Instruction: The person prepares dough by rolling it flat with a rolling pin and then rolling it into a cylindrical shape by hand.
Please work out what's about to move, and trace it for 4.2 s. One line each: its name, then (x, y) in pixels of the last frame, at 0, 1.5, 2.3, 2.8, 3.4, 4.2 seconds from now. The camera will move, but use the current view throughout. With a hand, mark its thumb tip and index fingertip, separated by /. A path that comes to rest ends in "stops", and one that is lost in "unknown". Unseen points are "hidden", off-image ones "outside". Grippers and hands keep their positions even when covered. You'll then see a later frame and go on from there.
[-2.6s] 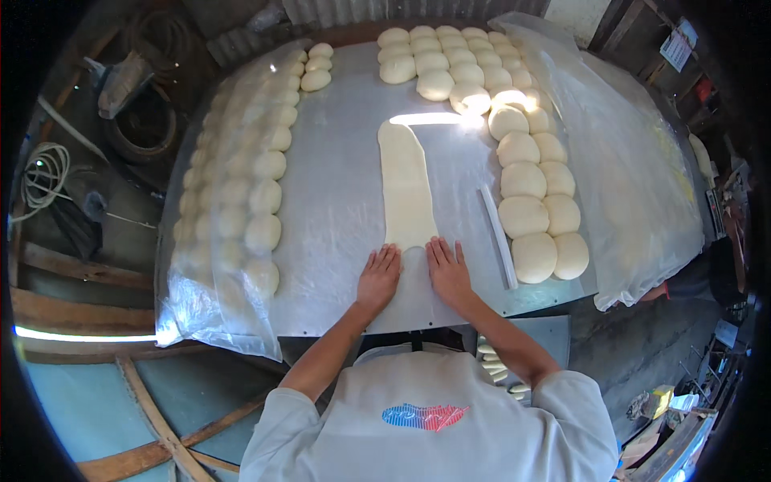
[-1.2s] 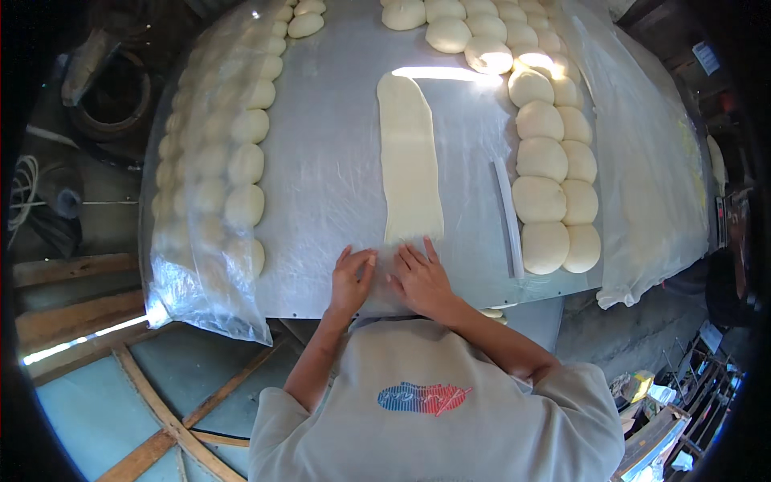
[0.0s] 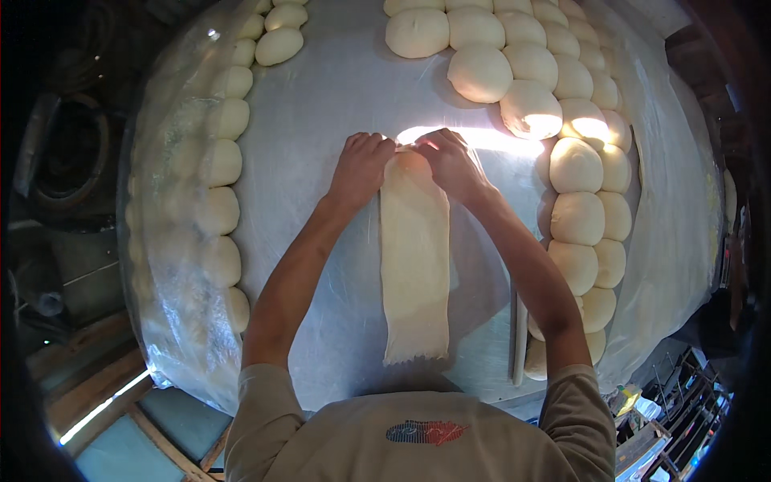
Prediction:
dough piece: (414, 255) (428, 294) (424, 330) (420, 359) (422, 390) (412, 415)
left hand: (394, 156)/(394, 147) (398, 236)/(409, 204) (418, 346)/(403, 304) (410, 389)/(394, 356) (405, 425)/(400, 398) (398, 414)/(404, 404)
right hand: (424, 159)/(418, 153) (454, 219)/(451, 197) (431, 340)/(447, 311) (432, 380)/(447, 357) (438, 412)/(456, 384) (427, 418)/(424, 408)

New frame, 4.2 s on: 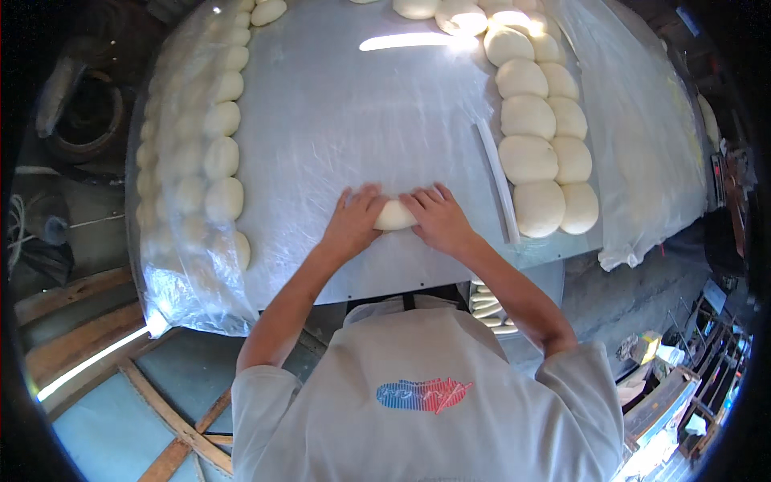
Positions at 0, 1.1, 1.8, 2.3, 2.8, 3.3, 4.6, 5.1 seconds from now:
dough piece: (394, 214) (365, 111) (372, 154) (372, 137) (381, 196) (430, 203) (612, 320) hidden
left hand: (380, 223)/(382, 192) (351, 78)/(341, 59) (369, 116)/(356, 94) (357, 85)/(339, 68) (308, 244)/(286, 218) (337, 250)/(327, 213) (488, 262)/(488, 232) (315, 215)/(294, 191)
right hand: (413, 225)/(402, 192) (371, 70)/(377, 51) (361, 121)/(364, 95) (377, 100)/(384, 78) (338, 224)/(324, 187) (386, 228)/(390, 217) (555, 316)/(556, 306) (419, 23)/(429, 1)

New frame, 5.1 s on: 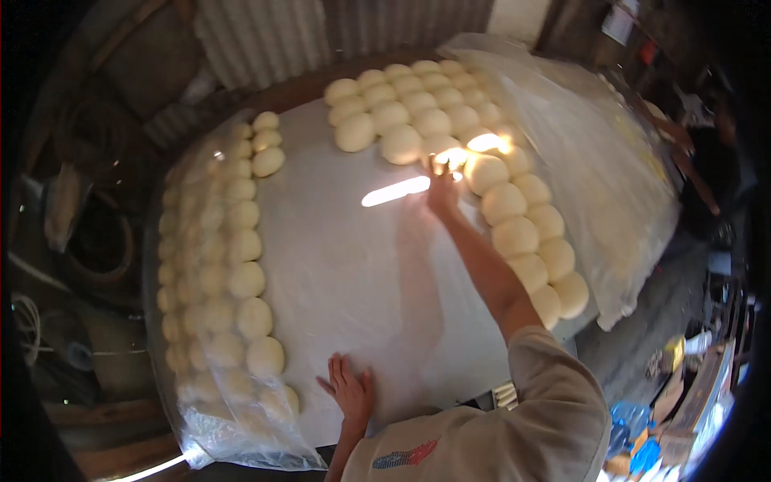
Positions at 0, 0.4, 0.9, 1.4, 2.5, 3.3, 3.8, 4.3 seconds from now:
dough piece: (443, 153) (432, 148) (411, 207) (413, 334) (400, 280) (395, 247) (389, 247) (402, 253)
white rolling pin: (500, 296) (500, 296) (500, 296) (501, 296) (396, 289) (390, 221) (393, 256) (411, 276)
left hand: (373, 375)/(352, 359) (344, 372)/(320, 358) (365, 386)/(342, 372) (366, 391)/(347, 378) (362, 263)/(352, 248) (366, 216)/(348, 198) (373, 238)/(350, 222) (393, 248)/(361, 232)
right hand: (423, 186)/(429, 163) (420, 138)/(421, 132) (435, 220)/(428, 206) (500, 365)/(513, 346) (403, 257)/(409, 223) (404, 207)/(404, 191) (392, 227)/(397, 203) (409, 241)/(423, 211)

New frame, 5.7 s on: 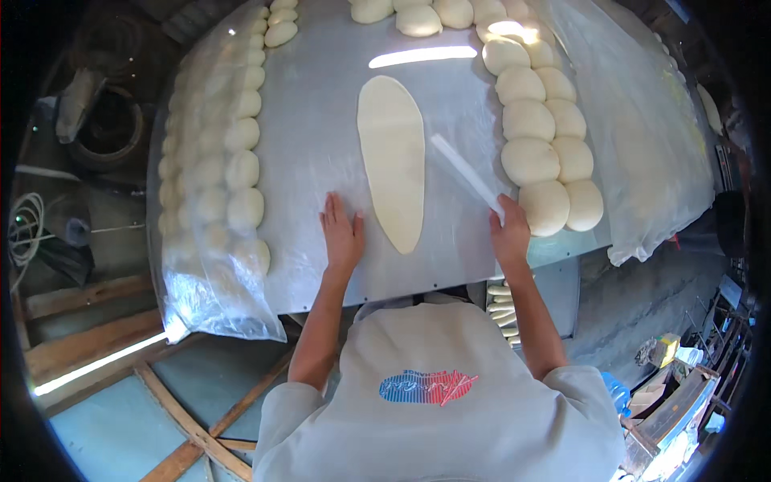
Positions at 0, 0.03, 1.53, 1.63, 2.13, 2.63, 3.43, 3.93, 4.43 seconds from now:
dough piece: (393, 159) (393, 159) (371, 127) (375, 112) (397, 93) (402, 146) (401, 149) (402, 145) (406, 141)
white rolling pin: (467, 176) (470, 169) (491, 180) stops
left hand: (358, 214)/(330, 195) (357, 200)/(331, 181) (302, 22)/(307, 30) outside/(301, 6) (368, 128)/(373, 123) (391, 249)/(392, 225) (396, 246)/(385, 216) (384, 275)/(375, 246) (382, 262)/(376, 240)
right hand: (490, 215)/(496, 201) (494, 208)/(499, 194) (365, 11)/(371, 10) outside (435, 120)/(433, 118) (427, 248)/(434, 226) (407, 251)/(414, 227) (390, 249)/(397, 226) (433, 255)/(444, 227)

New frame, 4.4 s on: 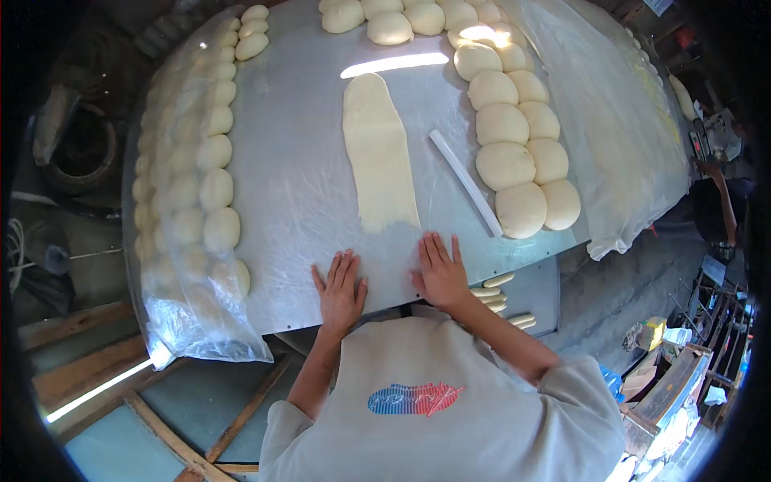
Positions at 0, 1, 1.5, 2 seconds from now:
dough piece: (379, 153) (364, 112) stops
left hand: (364, 279)/(355, 257) (347, 59)/(348, 58) (347, 59)/(348, 53) (342, 67)/(347, 61)
right hand: (415, 268)/(424, 239) (363, 63)/(359, 56) (364, 57)/(362, 56) (370, 66)/(364, 59)

